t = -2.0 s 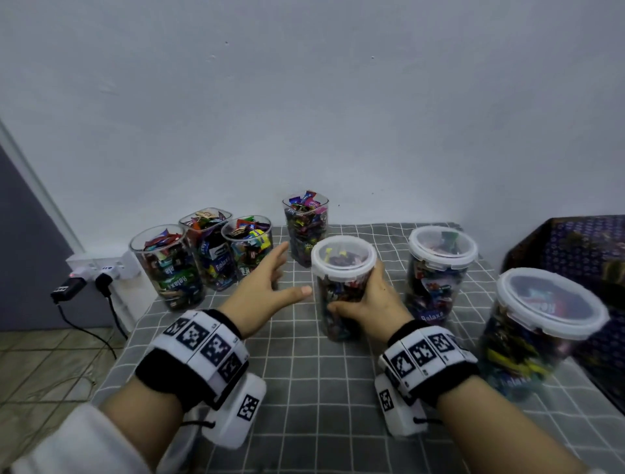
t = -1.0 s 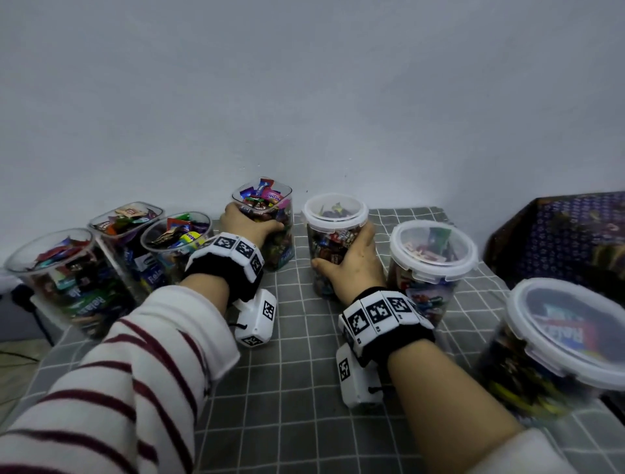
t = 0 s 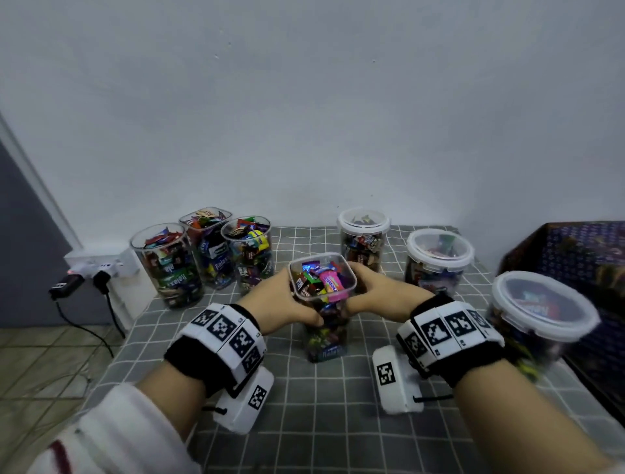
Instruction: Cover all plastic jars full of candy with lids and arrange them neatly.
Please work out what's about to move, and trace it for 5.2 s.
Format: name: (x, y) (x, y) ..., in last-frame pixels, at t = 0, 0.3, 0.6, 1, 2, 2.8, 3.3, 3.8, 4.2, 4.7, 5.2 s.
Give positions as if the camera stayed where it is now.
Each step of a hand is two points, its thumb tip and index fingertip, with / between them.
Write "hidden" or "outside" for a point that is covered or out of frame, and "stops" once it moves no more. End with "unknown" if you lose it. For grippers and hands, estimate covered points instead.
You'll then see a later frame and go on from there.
square jar with pink candy: (324, 307) (312, 343) (312, 351) (309, 358) (306, 357) (307, 357) (310, 358) (307, 356) (306, 365) (307, 364) (303, 370)
square clear lid: hidden hidden hidden hidden hidden (105, 444) (143, 415) (157, 306) (294, 307) (306, 313) (305, 318)
round clear lid: hidden hidden (157, 435) (169, 431) (201, 436) (242, 446) stops
left hand: (319, 328)/(324, 281) (306, 368)/(307, 301) (222, 384)/(218, 317) (170, 465)/(196, 371) (229, 451)/(224, 359) outside/(112, 393) (146, 455)/(160, 371) (139, 381)/(171, 260) (281, 350)/(297, 268) (290, 352)/(314, 286) (288, 350)/(304, 278)
right hand: (335, 317)/(329, 270) (320, 364)/(314, 301) (317, 369)/(317, 309) (311, 370)/(315, 314) (309, 370)/(313, 316) (305, 367)/(318, 311) (309, 371)/(321, 312) (306, 371)/(317, 313) (317, 372)/(316, 309) (312, 376)/(350, 278) (294, 346)/(324, 272)

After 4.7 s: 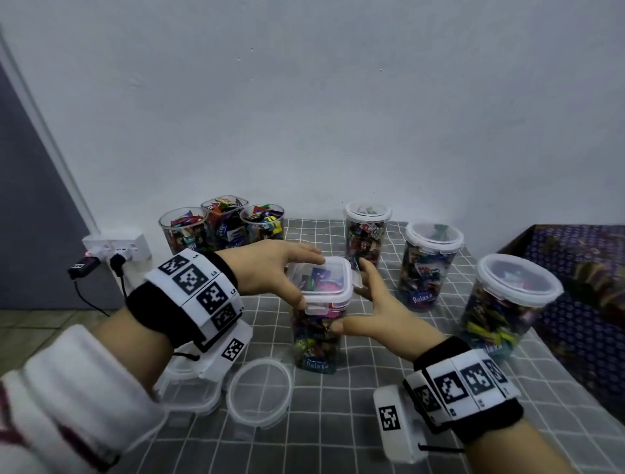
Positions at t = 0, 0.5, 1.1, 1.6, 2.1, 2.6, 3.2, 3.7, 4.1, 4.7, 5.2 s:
square jar with pink candy: (319, 323) (317, 325) (315, 324) (316, 323) (314, 322) (347, 279) (345, 271) stops
round jar with yellow candy: (264, 224) (264, 224) (264, 224) (264, 224) (264, 224) (265, 236) (266, 241) (267, 256) (267, 268) (290, 332) (293, 339)
square clear lid: (319, 281) (319, 283) (317, 283) (318, 280) (316, 280) (350, 244) stops
round clear lid: (260, 393) (260, 393) (260, 393) (260, 393) (260, 393) (260, 393) (260, 393) (250, 396) (281, 323) (293, 288) (292, 294)
left hand: (306, 310)/(326, 260) (307, 304)/(317, 252) (312, 306)/(320, 265) (316, 303)/(317, 260) (312, 301)/(315, 262) (276, 231)/(231, 214) (280, 238)/(254, 221) (288, 261)/(276, 239) (284, 292)/(280, 259) (304, 339)/(309, 293) (304, 342)/(312, 297)
right hand: (324, 328)/(356, 255) (311, 302)/(336, 247) (302, 320)/(338, 252) (305, 320)/(329, 254) (302, 316)/(325, 255) (330, 262)/(368, 226) (324, 265)/(324, 258) (268, 429)/(242, 363) (276, 357)/(273, 291) (297, 311)/(290, 247) (281, 319)/(289, 262)

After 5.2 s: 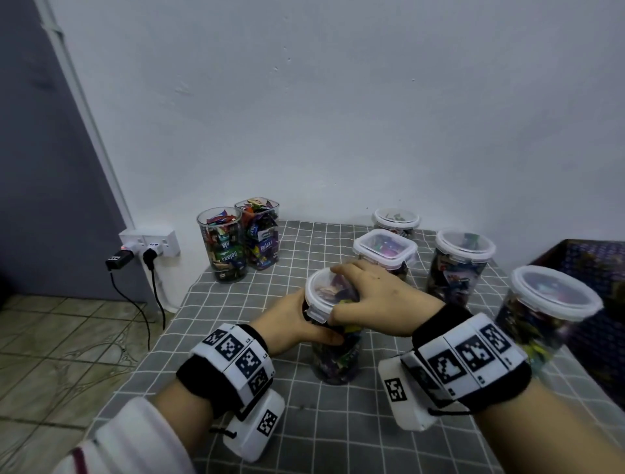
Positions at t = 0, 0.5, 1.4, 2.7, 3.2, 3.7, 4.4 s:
round jar with yellow candy: (335, 334) (335, 333) (438, 326) (437, 304) stops
round candy jar with green label: (224, 243) (224, 243) (224, 243) (231, 249) (251, 268) (262, 280) (322, 313)
round clear lid: (332, 292) (332, 290) (443, 282) (450, 283) stops
round clear lid: hidden hidden (232, 347) (232, 347) (229, 347) (280, 330) (322, 272)
left hand: (336, 341)/(345, 297) (335, 342)/(340, 288) (256, 265)/(232, 246) (241, 248)/(232, 241) (265, 274)/(255, 255) (275, 294)/(273, 264) (330, 327)/(328, 285)
right hand: (320, 315)/(323, 263) (307, 313)/(335, 262) (412, 295)/(440, 274) (356, 270)/(378, 241) (218, 375)/(242, 327) (277, 352)/(291, 308) (318, 293)/(328, 245)

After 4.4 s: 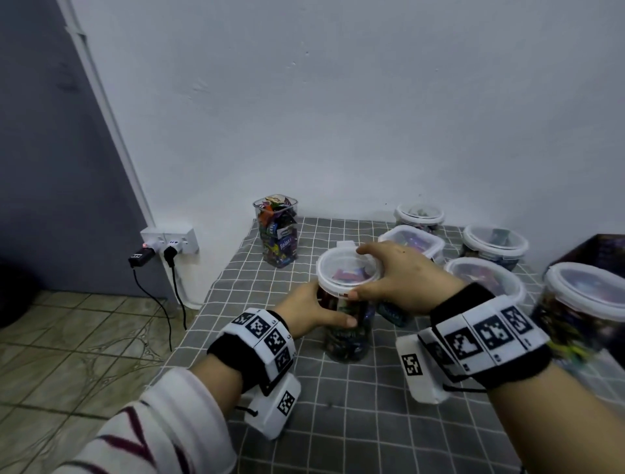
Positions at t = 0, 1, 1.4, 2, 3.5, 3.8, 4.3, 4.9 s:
round candy jar with green label: (348, 311) (348, 313) (350, 313) (354, 307) (354, 270) (337, 282) stops
square candy jar with blue label: (278, 231) (278, 231) (278, 231) (278, 231) (270, 244) (265, 268) (274, 289) (288, 327)
round clear lid: (349, 270) (344, 274) (347, 273) (350, 271) (343, 249) (338, 255) stops
square clear lid: (255, 374) (255, 374) (255, 374) (255, 374) (255, 374) (255, 374) (250, 374) (288, 294)
left hand: (357, 325)/(353, 283) (347, 328)/(346, 287) (345, 329)/(347, 288) (343, 328)/(346, 286) (281, 242)/(262, 230) (275, 272)/(252, 247) (277, 298)/(263, 260) (291, 314)/(287, 286)
right hand: (345, 291)/(353, 242) (320, 293)/(342, 246) (319, 294)/(356, 245) (321, 293)/(359, 245) (314, 276)/(340, 235) (316, 276)/(334, 255) (261, 409)/(266, 350) (298, 324)/(294, 265)

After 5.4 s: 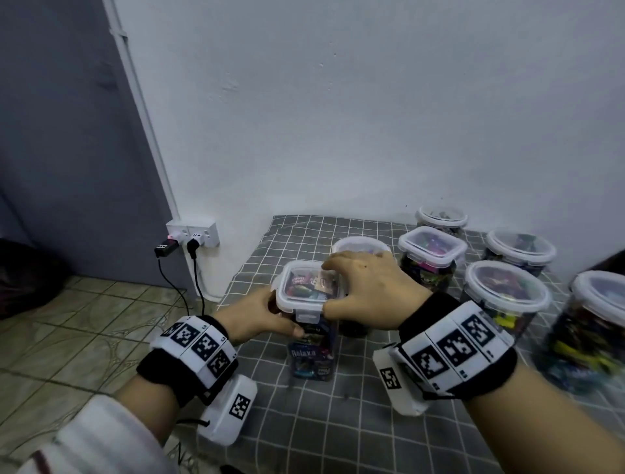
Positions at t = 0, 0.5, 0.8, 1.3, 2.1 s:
left hand: (302, 336)/(316, 293) (297, 337)/(313, 306) (296, 339)/(308, 299) (304, 341)/(310, 292) (288, 280)/(305, 289)
right hand: (320, 306)/(315, 266) (281, 306)/(295, 257) (281, 319)/(286, 262) (279, 323)/(286, 256) (272, 319)/(295, 260)

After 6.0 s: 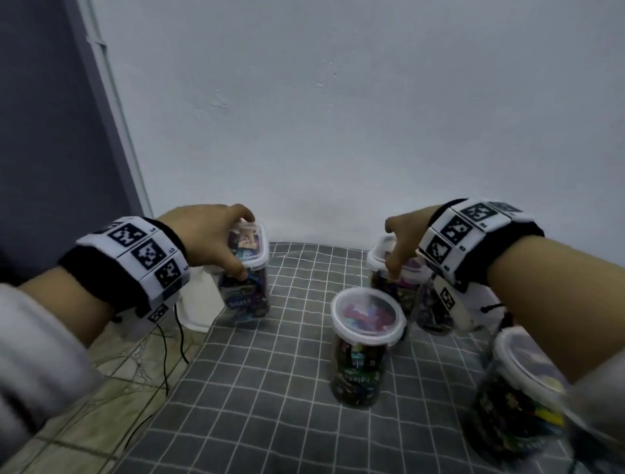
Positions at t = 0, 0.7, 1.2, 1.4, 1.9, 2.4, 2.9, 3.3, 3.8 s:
square jar with pink candy: (396, 285) (312, 247) (301, 254) (300, 252) (311, 246) stops
round jar with yellow candy: (518, 403) (518, 403) (518, 403) (518, 403) (518, 403) (526, 404) (471, 367) (383, 284) (355, 275)
round candy jar with green label: (361, 354) (361, 354) (361, 354) (361, 354) (361, 354) (362, 359) (325, 331) (291, 300) (291, 301)
square candy jar with blue label: (244, 279) (269, 242) (267, 244) (268, 244) (289, 251) stops
square clear lid: (393, 258) (313, 220) (299, 225) (300, 224) (306, 226) stops
round clear lid: (535, 366) (535, 366) (535, 366) (535, 366) (535, 366) (546, 366) (486, 330) (391, 254) (356, 243)
round clear lid: (368, 315) (368, 315) (368, 315) (368, 315) (368, 315) (373, 316) (334, 292) (294, 262) (295, 266)
square clear lid: (244, 243) (269, 226) (267, 226) stops
left hand: (249, 277)/(254, 221) (266, 242)/(277, 214) (262, 242)/(276, 214) (266, 246)/(276, 212) (315, 239)/(322, 191) (376, 357)/(396, 290) (339, 323)/(354, 262) (303, 286)/(303, 242) (298, 288)/(296, 249)
right hand: (389, 276)/(394, 242) (313, 237)/(304, 206) (299, 240)/(293, 214) (302, 235)/(297, 207) (388, 211)/(384, 191) (536, 389)/(478, 317) (484, 363)/(448, 301) (374, 269)/(379, 237) (345, 257)/(358, 234)

